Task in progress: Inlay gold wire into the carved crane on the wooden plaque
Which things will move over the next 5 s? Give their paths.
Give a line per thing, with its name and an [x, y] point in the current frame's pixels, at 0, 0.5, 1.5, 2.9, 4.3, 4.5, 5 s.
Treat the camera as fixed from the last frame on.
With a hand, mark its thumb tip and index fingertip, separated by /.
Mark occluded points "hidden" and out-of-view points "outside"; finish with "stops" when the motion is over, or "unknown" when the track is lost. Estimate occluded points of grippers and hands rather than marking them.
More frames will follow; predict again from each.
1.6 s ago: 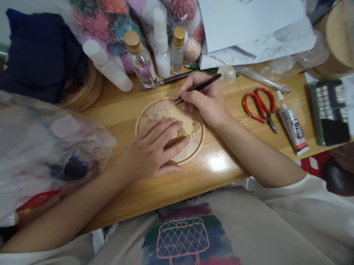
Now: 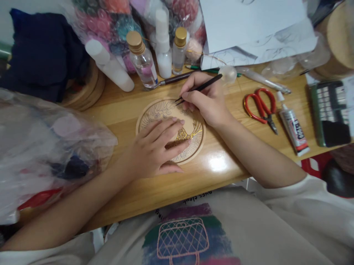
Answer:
left hand: [182, 170]/[188, 142] [184, 170]/[186, 137] [184, 167]/[181, 132] [183, 169]/[188, 140] [183, 170]/[189, 140] stops

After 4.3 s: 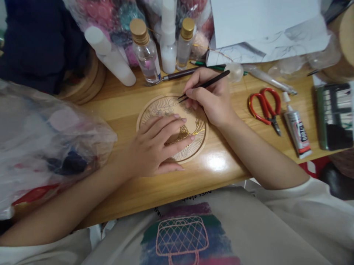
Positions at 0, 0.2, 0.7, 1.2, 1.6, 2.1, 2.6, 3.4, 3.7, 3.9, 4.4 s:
right hand: [179, 86]/[188, 93] [179, 87]/[187, 93] [179, 86]/[187, 93] [185, 91]/[189, 94] [184, 90]/[189, 96] stops

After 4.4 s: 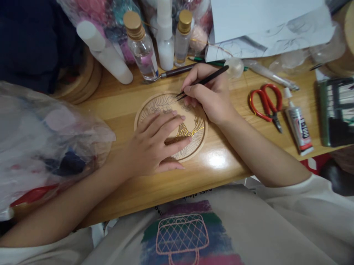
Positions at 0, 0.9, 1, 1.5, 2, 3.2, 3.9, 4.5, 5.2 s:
black tweezers: [204, 82] [204, 81] [204, 82] [203, 82] [202, 82] [203, 82] [203, 82] [223, 69] [220, 145]
left hand: [184, 167]/[189, 140] [182, 166]/[185, 138] [182, 165]/[184, 137] [184, 166]/[188, 140] [184, 167]/[188, 139] [184, 168]/[188, 140] [184, 167]/[188, 139] [182, 161]/[184, 133] [180, 152]/[183, 133]
right hand: [180, 86]/[188, 92] [182, 87]/[187, 91] [181, 87]/[186, 91] [180, 88]/[186, 91] [182, 89]/[186, 92] [180, 88]/[186, 91] [180, 87]/[186, 92] [201, 72]/[205, 77] [202, 145]/[201, 140]

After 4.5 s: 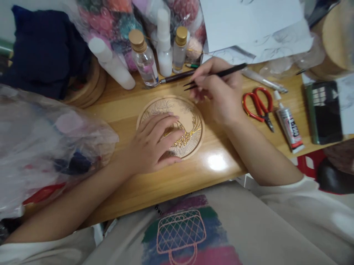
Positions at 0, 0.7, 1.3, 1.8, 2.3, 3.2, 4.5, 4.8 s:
black tweezers: [216, 77] [216, 143] [214, 143] [214, 143] [215, 144] [214, 143] [221, 141] [221, 141]
left hand: [182, 159]/[183, 134] [179, 152]/[182, 133] [178, 151]/[183, 133] [178, 151]/[183, 134] [178, 151]/[183, 133] [177, 151]/[183, 133] [183, 162]/[188, 140] [184, 162]/[187, 140]
right hand: [197, 79]/[200, 83] [200, 144]/[199, 139] [200, 143]/[198, 140] [199, 143]/[198, 140] [200, 143]/[198, 139] [199, 143]/[197, 139] [204, 140]/[205, 137] [204, 140]/[204, 137]

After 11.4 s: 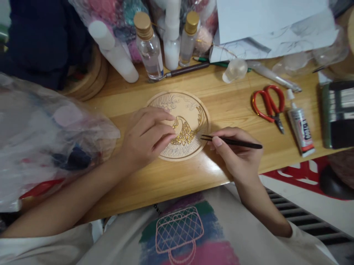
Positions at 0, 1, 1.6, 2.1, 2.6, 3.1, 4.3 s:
black tweezers: [232, 142] [229, 142] [222, 141] stops
left hand: [174, 135]/[174, 135] [186, 161]/[189, 136] [186, 158]/[187, 130] [186, 158]/[187, 131] [186, 157]/[187, 131] [186, 154]/[186, 130] [185, 153]/[186, 132]
right hand: [210, 139]/[211, 137] [209, 139]/[209, 137] [203, 140]/[202, 136] stops

